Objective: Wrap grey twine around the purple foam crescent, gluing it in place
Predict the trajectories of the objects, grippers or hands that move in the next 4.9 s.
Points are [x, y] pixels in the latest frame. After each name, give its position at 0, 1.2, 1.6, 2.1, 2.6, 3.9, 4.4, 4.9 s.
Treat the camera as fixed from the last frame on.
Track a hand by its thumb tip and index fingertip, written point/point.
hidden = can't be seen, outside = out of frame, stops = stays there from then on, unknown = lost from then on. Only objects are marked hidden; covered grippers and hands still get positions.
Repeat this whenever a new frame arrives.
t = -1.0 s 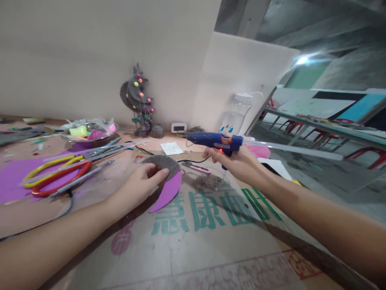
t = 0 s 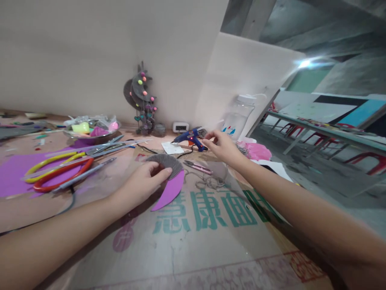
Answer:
purple foam crescent partly wrapped in grey twine: [176, 174] [177, 181] [179, 183] [180, 184] [180, 180] [179, 177] [179, 177] [178, 173]
left hand: [174, 168]/[166, 179] [176, 176]/[168, 186] [177, 179]/[173, 188] [179, 181]/[174, 188] [177, 176]/[171, 186] [177, 172]/[169, 184] [176, 173]/[168, 185] [175, 167]/[166, 180]
right hand: [200, 142]/[203, 141] [189, 173]/[190, 179] [189, 173]/[191, 179] [190, 172]/[189, 177] [189, 177]/[188, 166] [196, 163]/[196, 164] unknown

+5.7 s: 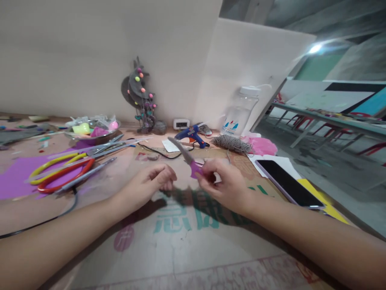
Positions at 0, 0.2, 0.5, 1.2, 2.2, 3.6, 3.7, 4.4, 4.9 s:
purple foam crescent partly wrapped in grey twine: [190, 161] [177, 177] [175, 175] [173, 160] [178, 166] stops
left hand: [171, 169]/[171, 184] [167, 164]/[171, 179] [174, 164]/[167, 174] [169, 162]/[164, 172] [175, 164]/[166, 177] stops
right hand: [197, 175]/[201, 179] [197, 184]/[198, 188] [188, 190]/[193, 183] [190, 172]/[190, 174] [235, 129]/[236, 141] [267, 97]/[255, 119] [243, 123]/[243, 135] [237, 130]/[236, 137] [279, 78]/[273, 97]

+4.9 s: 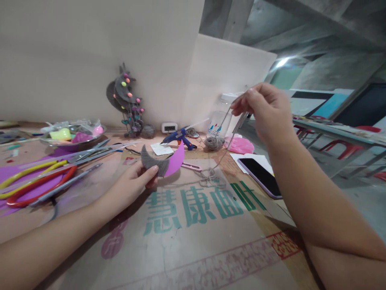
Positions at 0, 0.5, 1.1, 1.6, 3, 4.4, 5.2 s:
purple foam crescent partly wrapped in grey twine: [167, 167] [165, 166] [166, 168] [160, 163] [162, 166] stops
blue hot glue gun: [179, 136] [179, 136] [181, 132] hidden [195, 177] [195, 176] [198, 172]
left hand: [160, 166]/[154, 178] [158, 165]/[152, 176] [160, 165]/[153, 176] [149, 159]/[148, 170] [152, 164]/[152, 170] stops
right hand: [248, 89]/[245, 104] [197, 137]/[198, 141] [181, 143]/[181, 142] unknown

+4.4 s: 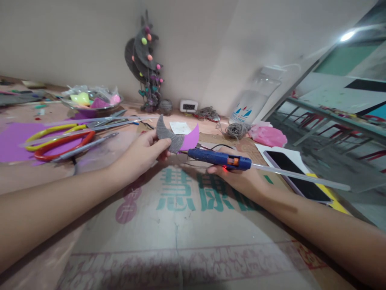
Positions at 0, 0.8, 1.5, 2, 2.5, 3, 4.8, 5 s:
purple foam crescent partly wrapped in grey twine: [182, 143] [182, 144] [183, 144] [183, 146] [184, 147] [187, 149] [185, 122] [172, 110]
blue hot glue gun: [222, 160] [225, 156] [225, 153] [226, 150] [226, 150] [229, 145] [199, 117] [199, 117]
left hand: [171, 141]/[170, 147] [172, 142]/[169, 147] [174, 141]/[171, 148] [176, 143]/[171, 150] [177, 144]/[172, 151] [179, 145]/[174, 151] [172, 118]/[170, 125] [162, 116]/[165, 120]
right hand: [207, 166]/[214, 165] [210, 162]/[215, 162] [212, 159]/[218, 161] [214, 157]/[214, 160] [214, 156]/[220, 160] [215, 150]/[221, 157] [208, 136]/[194, 138] [202, 176]/[188, 148]

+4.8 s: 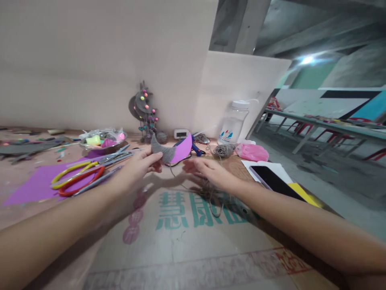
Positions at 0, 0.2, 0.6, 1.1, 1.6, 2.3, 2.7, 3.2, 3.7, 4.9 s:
purple foam crescent partly wrapped in grey twine: [173, 155] [163, 148] [107, 106] [153, 127] [177, 172] [181, 185] [180, 185] [184, 188] [183, 188] [174, 176]
left hand: [164, 153]/[162, 158] [156, 152]/[158, 155] [96, 115]/[103, 118] [136, 134]/[140, 141] [170, 174]/[165, 171] [179, 198]/[175, 183] [182, 195]/[175, 185] [180, 196]/[173, 189] [176, 198]/[173, 189] [165, 174]/[166, 173]
right hand: [192, 163]/[183, 164] [189, 196]/[178, 173] [229, 167]/[227, 167] [206, 165]/[196, 148] [179, 198]/[178, 206] [184, 204]/[181, 206] [187, 197]/[182, 199] [194, 181]/[196, 185] [193, 184]/[195, 184] [190, 185]/[191, 184]

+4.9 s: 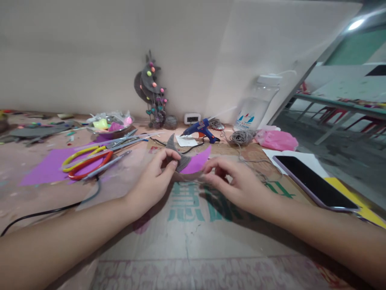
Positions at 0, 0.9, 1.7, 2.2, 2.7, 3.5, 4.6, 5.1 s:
purple foam crescent partly wrapped in grey twine: [188, 164] [193, 170] [196, 177] [197, 180] [195, 173] [195, 175] [194, 179] [195, 178]
left hand: [177, 161]/[179, 160] [189, 184]/[193, 162] [194, 184]/[193, 170] [193, 191]/[195, 173] [183, 163]/[179, 161] [186, 169]/[184, 165] [189, 172]/[188, 170] [188, 172]/[187, 171]
right hand: [207, 174]/[207, 174] [206, 181]/[204, 183] [206, 175]/[199, 171] [206, 175]/[206, 180] [206, 170]/[208, 178] [205, 172]/[205, 179] [206, 170]/[205, 173] [207, 169]/[206, 171]

